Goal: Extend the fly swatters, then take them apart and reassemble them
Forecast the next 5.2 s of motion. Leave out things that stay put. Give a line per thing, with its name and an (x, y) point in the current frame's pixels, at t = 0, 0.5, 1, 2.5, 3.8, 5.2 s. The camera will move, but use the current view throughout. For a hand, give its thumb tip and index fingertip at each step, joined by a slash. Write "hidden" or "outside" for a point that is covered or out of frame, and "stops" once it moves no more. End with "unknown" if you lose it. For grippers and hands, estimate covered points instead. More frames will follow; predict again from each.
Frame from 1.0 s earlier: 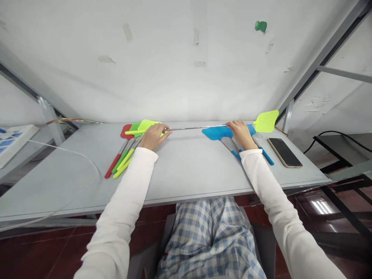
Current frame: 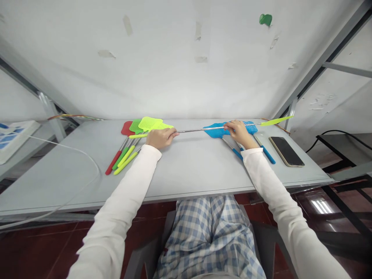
neon yellow telescopic fly swatter: (208, 129) (210, 131) (209, 135) (210, 138) (194, 136) (200, 132)
left hand: (178, 133)/(174, 134) (183, 136)/(179, 136) (190, 139)/(186, 139) (196, 142)/(188, 142) (192, 139)/(186, 139) (192, 135)/(191, 133)
right hand: (226, 126)/(223, 130) (219, 129)/(216, 131) (209, 135)/(209, 135) (205, 137)/(204, 140) (212, 136)/(207, 134) (210, 133)/(204, 130)

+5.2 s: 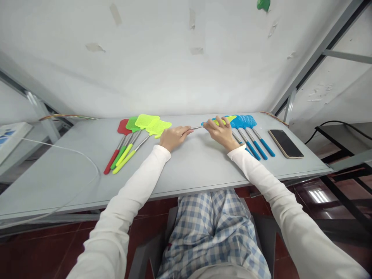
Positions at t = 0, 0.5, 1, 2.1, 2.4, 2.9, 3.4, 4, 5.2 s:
left hand: (191, 131)/(189, 129) (188, 130)/(184, 129) (198, 134)/(194, 133) (182, 130)/(175, 130) (176, 132)/(174, 135) (166, 129)/(163, 132) (164, 124)/(162, 128) (167, 126)/(162, 130) (174, 127)/(172, 128)
right hand: (208, 128)/(203, 126) (208, 129)/(202, 122) (204, 131)/(200, 132) (212, 127)/(212, 127) (210, 129)/(211, 130) (225, 122)/(223, 124) (228, 121)/(229, 122) (232, 119)/(231, 119) (219, 127)/(219, 128)

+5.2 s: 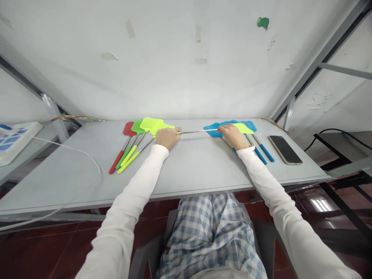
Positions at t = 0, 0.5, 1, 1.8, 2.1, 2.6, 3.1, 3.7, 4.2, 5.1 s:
neon yellow telescopic fly swatter: (205, 131) (204, 136) (196, 130) (200, 134) (198, 132) (212, 137) (226, 141) (222, 139) stops
neon yellow telescopic fly swatter: (145, 146) (145, 146) (145, 146) (145, 146) (145, 146) (145, 146) (145, 146) (145, 146) (194, 137) (197, 133)
left hand: (177, 131)/(175, 131) (190, 134)/(186, 138) (179, 127)/(177, 133) (193, 140)/(188, 139) (193, 137)/(195, 141) (210, 139)/(210, 144) (225, 138)/(221, 144) (151, 139)/(149, 135) (201, 138)/(199, 135) (195, 133)/(195, 138)
right hand: (220, 131)/(220, 132) (209, 137)/(209, 138) (219, 120)/(223, 114) (219, 123)/(219, 124) (230, 119)/(229, 123) (227, 138)/(226, 135) (231, 135)/(232, 134) (204, 137)/(205, 142) (204, 136)/(201, 135) (206, 133)/(203, 133)

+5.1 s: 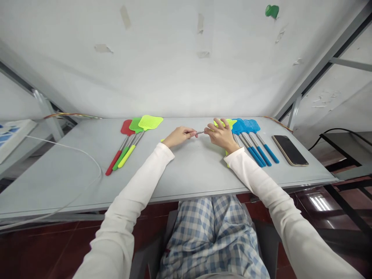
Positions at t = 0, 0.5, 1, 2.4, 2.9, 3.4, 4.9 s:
neon yellow telescopic fly swatter: (199, 133) (204, 127) (202, 122) (209, 123) (200, 131) (197, 125) (203, 127)
left hand: (197, 132)/(197, 138) (196, 128)/(195, 136) (190, 127)/(191, 129) (179, 128)/(180, 126) (191, 132)/(187, 134) (172, 127)/(166, 132) (174, 129)/(168, 132)
right hand: (208, 132)/(205, 132) (212, 128)/(207, 125) (219, 122)/(216, 118) (220, 124)/(220, 124) (208, 130)/(208, 132) (226, 121)/(225, 125) (223, 124)/(222, 128)

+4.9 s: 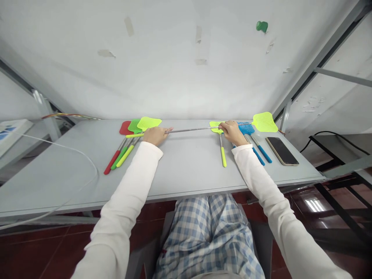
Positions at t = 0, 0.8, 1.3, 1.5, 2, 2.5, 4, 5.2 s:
neon yellow telescopic fly swatter: (201, 129) (208, 135) (195, 130) (193, 129) (198, 135) (200, 141) (192, 136) (196, 137)
left hand: (172, 130)/(166, 134) (189, 133)/(183, 138) (178, 126)/(174, 131) (175, 126)/(170, 131) (187, 132)/(181, 136) (197, 138)/(191, 141) (182, 138)/(179, 138) (192, 139)/(187, 138)
right hand: (219, 127)/(219, 130) (203, 135)/(204, 137) (210, 129)/(213, 131) (217, 124)/(221, 132) (206, 131)/(213, 136) (200, 136)/(205, 140) (217, 123)/(224, 125) (202, 137)/(200, 133)

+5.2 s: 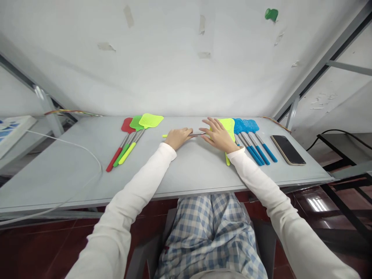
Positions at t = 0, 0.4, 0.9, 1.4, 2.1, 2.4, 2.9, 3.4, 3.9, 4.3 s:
neon yellow telescopic fly swatter: (198, 134) (200, 135) (199, 125) (214, 132) (214, 137) (211, 129) (197, 126) stops
left hand: (194, 137)/(189, 136) (195, 137)/(188, 137) (182, 130)/(175, 131) (197, 132)/(192, 133) (202, 137)/(198, 136) (180, 125)/(176, 130) (147, 121)/(145, 128) (153, 121)/(152, 127) stops
right hand: (204, 135)/(202, 130) (204, 135)/(205, 134) (218, 125)/(218, 125) (209, 133)/(208, 133) (204, 135)/(205, 131) (221, 126)/(222, 124) (244, 119)/(248, 118) (234, 123)/(239, 125) (238, 123)/(240, 126) (238, 122)/(241, 126)

